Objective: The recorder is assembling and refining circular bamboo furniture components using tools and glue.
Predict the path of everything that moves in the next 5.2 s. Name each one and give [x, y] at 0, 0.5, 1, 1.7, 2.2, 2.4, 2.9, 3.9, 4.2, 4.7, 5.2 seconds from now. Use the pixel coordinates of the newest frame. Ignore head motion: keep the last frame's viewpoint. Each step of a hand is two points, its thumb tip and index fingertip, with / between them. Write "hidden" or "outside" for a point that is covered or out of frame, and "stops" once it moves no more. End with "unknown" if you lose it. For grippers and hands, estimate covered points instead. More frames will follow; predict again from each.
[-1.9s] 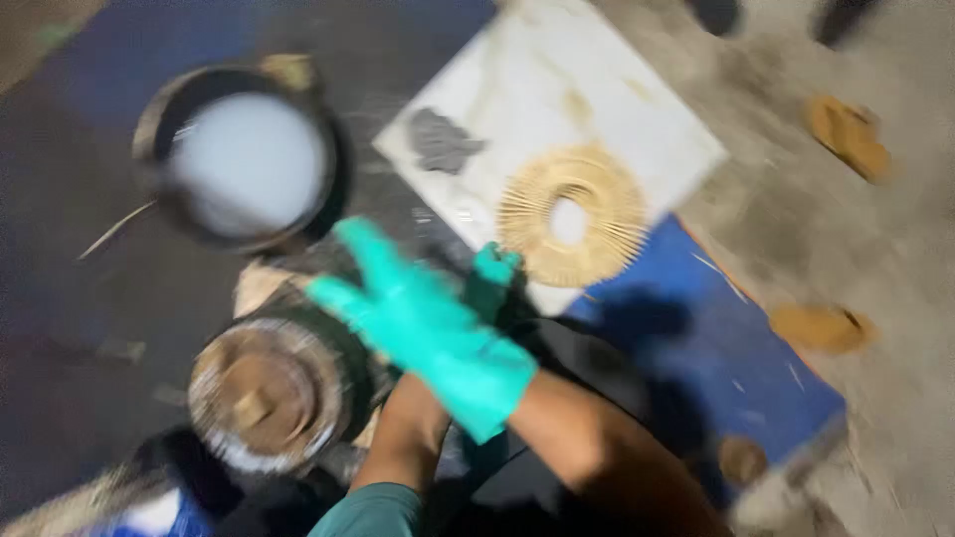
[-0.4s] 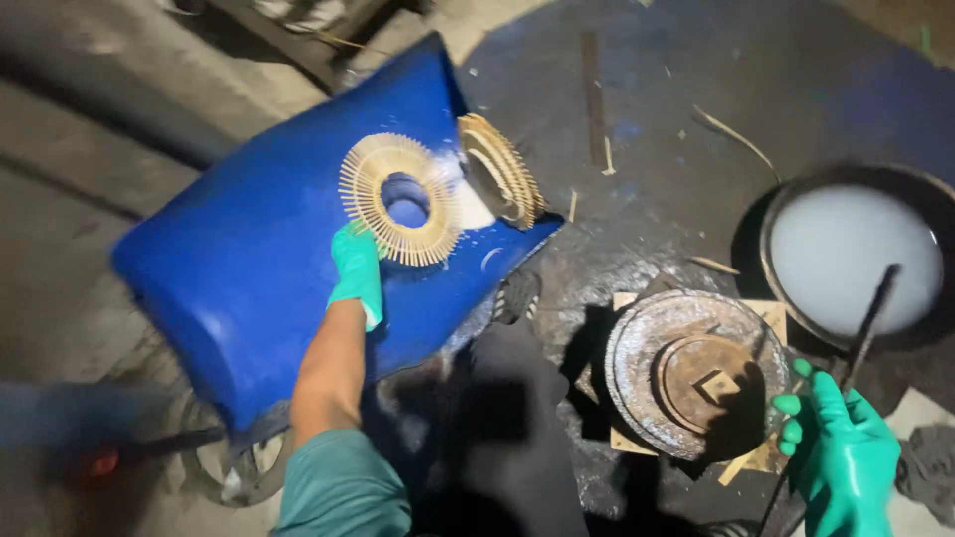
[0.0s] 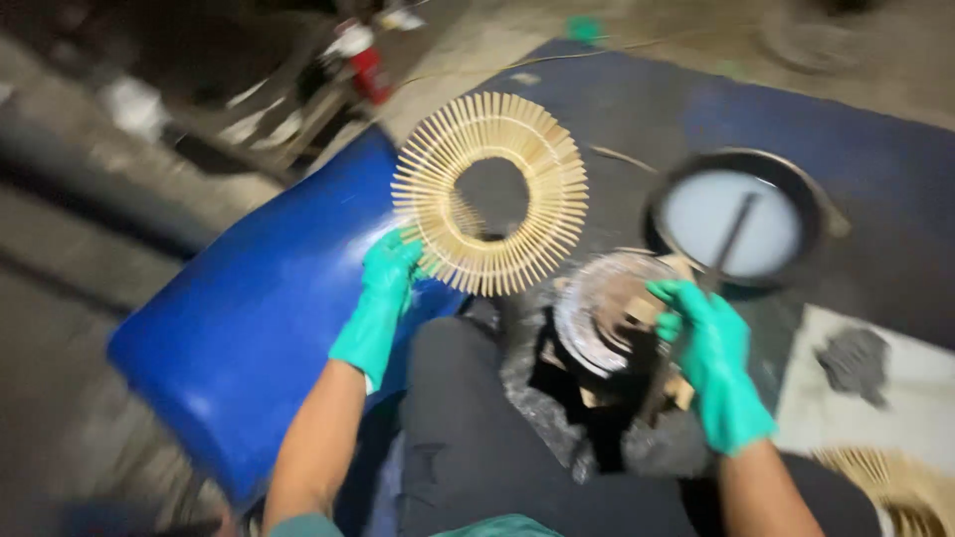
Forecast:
spoked bamboo ring: [489, 194] [641, 274] [638, 300] [620, 280] [619, 273] [617, 276] [610, 287] [618, 289] [610, 293] stops
long dark metal blade: [701, 298] [742, 360] [739, 332] [722, 289] [717, 282] [714, 285] [726, 284] [701, 265] [692, 281] [726, 321] [659, 370]
round wooden disc with square peg: [633, 310] [633, 310] [633, 310] [633, 310] [633, 310] [633, 310] [650, 271] [664, 261] [660, 259] [638, 282] [633, 286]
left hand: [418, 246]/[420, 229] [539, 288]/[548, 271] [557, 321]/[586, 311] [557, 286]/[552, 263] [587, 281]/[580, 244] [619, 306]/[618, 254] [623, 310]/[606, 252] [625, 325]/[648, 272] [628, 315]/[644, 263] [606, 326]/[630, 278] [589, 328]/[592, 270]
right hand: [684, 289]/[671, 288] [748, 319]/[734, 317] [713, 313]/[710, 317] [699, 288]/[706, 295] [695, 284]/[699, 297] [692, 288]/[696, 297] [712, 289]/[723, 307] [662, 291]/[706, 297] [656, 293]/[698, 301] [728, 321]/[707, 327] [664, 372]/[663, 358]

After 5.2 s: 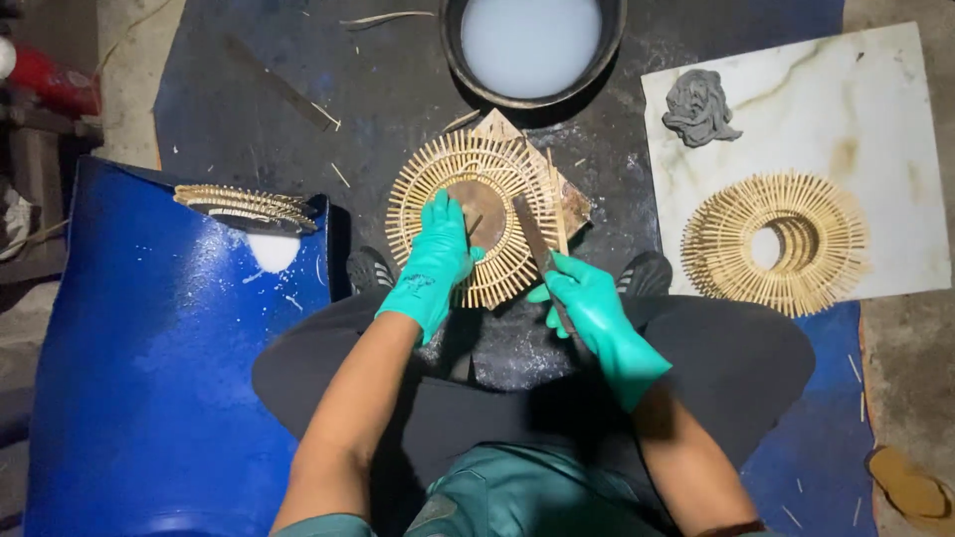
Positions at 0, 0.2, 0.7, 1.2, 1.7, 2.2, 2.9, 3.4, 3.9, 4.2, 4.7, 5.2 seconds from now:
spoked bamboo ring: [475, 219] [475, 219] [469, 215] [465, 218] [467, 228] [469, 223] [464, 213] stops
long dark metal blade: [549, 273] [548, 285] [572, 319] [570, 314] [571, 312] [573, 291] [562, 252] [563, 260] [566, 265] [581, 278] [578, 301] [547, 276]
left hand: [480, 257]/[450, 200] [481, 253]/[452, 202] [482, 250]/[451, 203] [485, 247]/[450, 203] [465, 253]/[449, 205] [480, 257]/[454, 208] [481, 245]/[441, 189] [457, 241]/[457, 190] [473, 248]/[459, 189] [472, 246]/[460, 188] [478, 240]/[455, 184] [479, 236]/[454, 180]
right hand: [551, 276]/[550, 256] [544, 272]/[537, 255] [570, 293]/[564, 280] [567, 305]/[558, 291] [571, 301]/[561, 289] [579, 296]/[575, 281] [562, 248]/[553, 239] [566, 252]/[556, 244] [571, 260]/[565, 250] [582, 266]/[571, 265] [578, 286]/[567, 277] [544, 257]/[536, 260]

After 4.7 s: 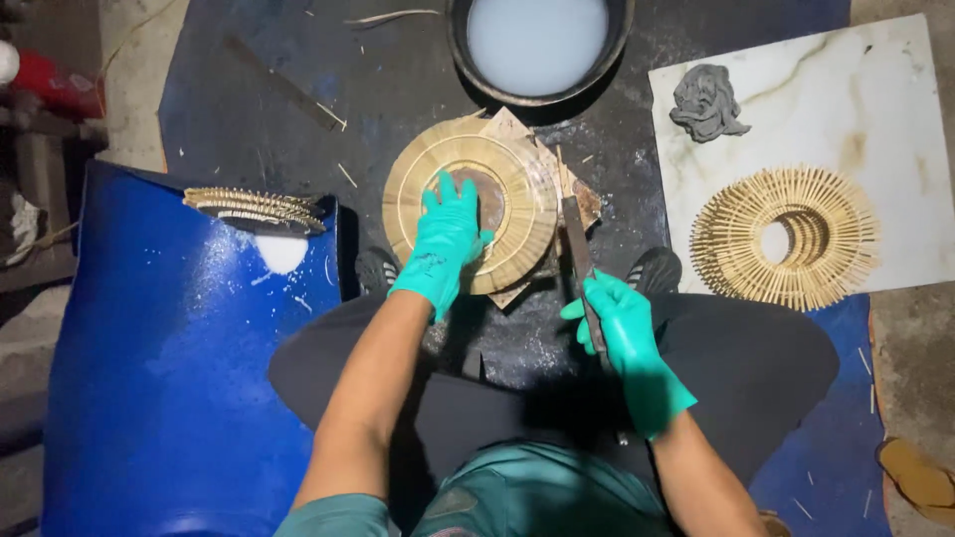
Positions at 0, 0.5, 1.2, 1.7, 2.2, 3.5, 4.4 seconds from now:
long dark metal blade: [591, 298] [558, 274] [568, 276] [581, 281] [577, 317] [586, 292] [574, 286]
round wooden disc with square peg: [473, 204] [473, 209] [475, 210] [476, 208] [475, 205] [485, 209] [490, 214]
left hand: [488, 240]/[463, 185] [489, 236]/[462, 181] [490, 237]/[467, 179] [486, 241]/[467, 180] [501, 223]/[453, 186] [496, 240]/[475, 183] [486, 244]/[493, 192]
right hand: [590, 283]/[579, 274] [555, 255]/[547, 259] [559, 251]/[550, 247] [575, 258]/[565, 255] [577, 299]/[564, 294] [585, 267]/[575, 261] [563, 258]/[555, 255]

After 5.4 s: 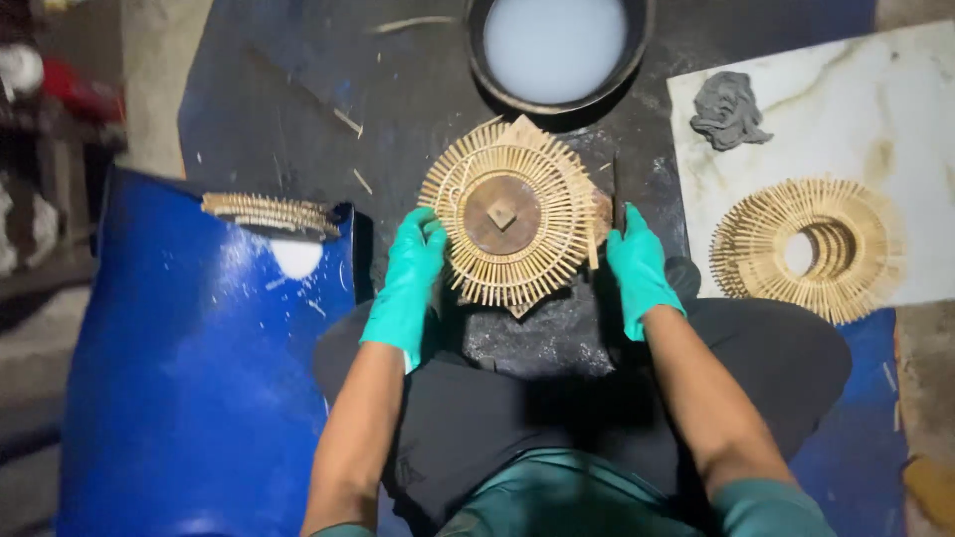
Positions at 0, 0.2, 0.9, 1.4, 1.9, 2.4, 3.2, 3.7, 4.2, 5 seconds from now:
spoked bamboo ring: [504, 213] [507, 208] [481, 200] [484, 199] [487, 216] [493, 225] [497, 226] [506, 231] [508, 217] [507, 218]
long dark metal blade: [618, 209] [613, 221] [597, 264] stops
round wooden disc with square peg: [501, 215] [500, 207] [469, 201] [474, 196] [486, 212] stops
left hand: [447, 229]/[435, 210] [441, 225]/[437, 209] [425, 208]/[417, 191] [453, 174]/[449, 162] [449, 202]/[454, 184] [472, 191]/[470, 185] [478, 186]/[472, 182] [485, 192]/[477, 187] [457, 196]/[459, 176] [463, 214]/[479, 185]
right hand: [613, 232]/[633, 203] [591, 227]/[601, 194] [563, 156]/[589, 173] [504, 162]/[519, 168] [506, 185]/[508, 184] [486, 189]/[502, 187] [487, 187]/[504, 184] [499, 188]/[508, 187] [548, 127]/[571, 133] [521, 177]/[545, 188]

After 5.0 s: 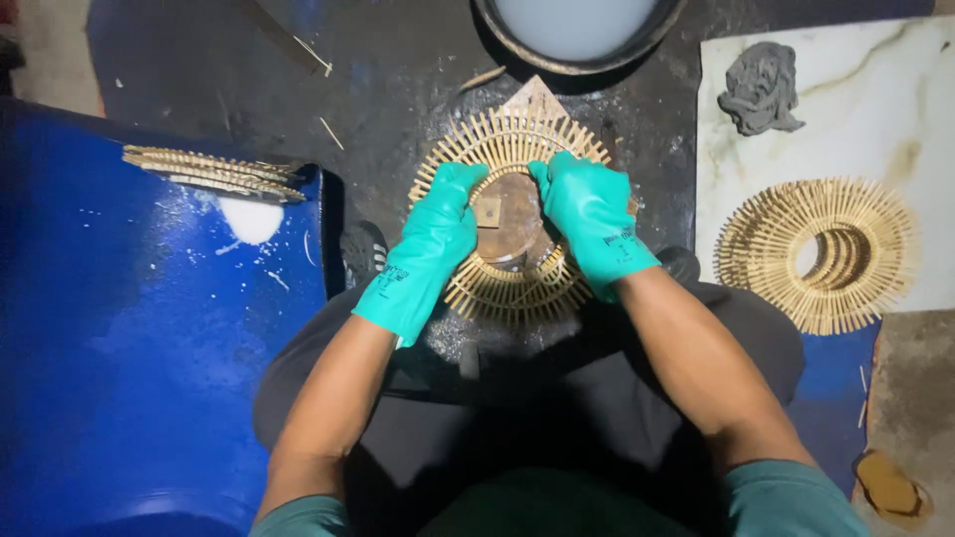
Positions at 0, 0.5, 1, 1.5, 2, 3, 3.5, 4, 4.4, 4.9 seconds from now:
spoked bamboo ring: [512, 213] [522, 202] [506, 182] [493, 120] [492, 176] [497, 193] [487, 202] [480, 208] [496, 191] [497, 193]
round wooden disc with square peg: [503, 218] [503, 218] [503, 218] [503, 218] [503, 218] [503, 218] [493, 207] [527, 237] [499, 206] [496, 203]
left hand: [460, 204]/[482, 172] [440, 195]/[457, 167] [417, 194]/[414, 181] [387, 151]/[404, 134] [417, 203]/[391, 154] [472, 215]/[440, 145] [490, 240]/[482, 180] [458, 214]/[472, 192] [332, 159]/[395, 168] [365, 155]/[413, 165]
right hand: [533, 168]/[558, 181] [605, 165]/[623, 173] [603, 127]/[611, 114] [520, 259]/[491, 197] [585, 156]/[584, 139] [553, 171]/[575, 155] [589, 131]/[620, 117] [616, 137]/[598, 120] [590, 145]/[583, 159] [602, 147]/[598, 160]

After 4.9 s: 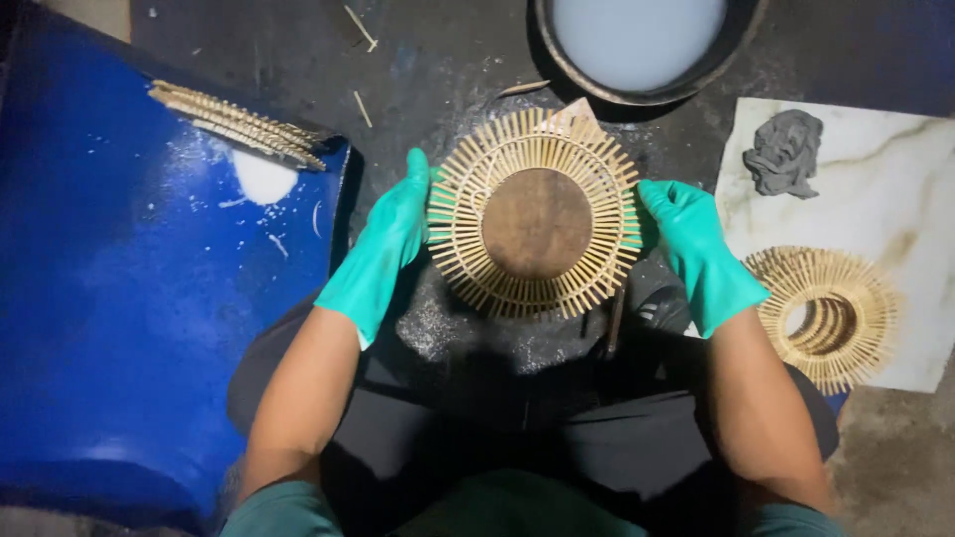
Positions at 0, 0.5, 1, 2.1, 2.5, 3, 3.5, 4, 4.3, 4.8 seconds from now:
spoked bamboo ring: [534, 213] [539, 230] [524, 230] [523, 233] [523, 236] [522, 237] [519, 236] [515, 258] [524, 263] [526, 268]
round wooden disc with square peg: [536, 224] [530, 233] [513, 232] [513, 237] [513, 239] [513, 241] [515, 238] [514, 260] [521, 262] [523, 269]
left hand: [413, 154]/[456, 171] [453, 205]/[430, 187] [450, 203]/[420, 190] [443, 204]/[416, 177] [448, 213]/[428, 193] [449, 213]/[426, 187] [444, 226]/[421, 208] [517, 183]/[511, 176] [516, 175]/[518, 172] [519, 174]/[523, 161]
right hand: [643, 186]/[635, 197] [683, 173]/[668, 178] [703, 167]/[688, 166] [697, 162]/[687, 159] [704, 162]/[695, 160] [628, 221]/[629, 247] [599, 194]/[613, 211] [547, 191]/[568, 195] [540, 185]/[561, 191] [545, 189]/[556, 189]

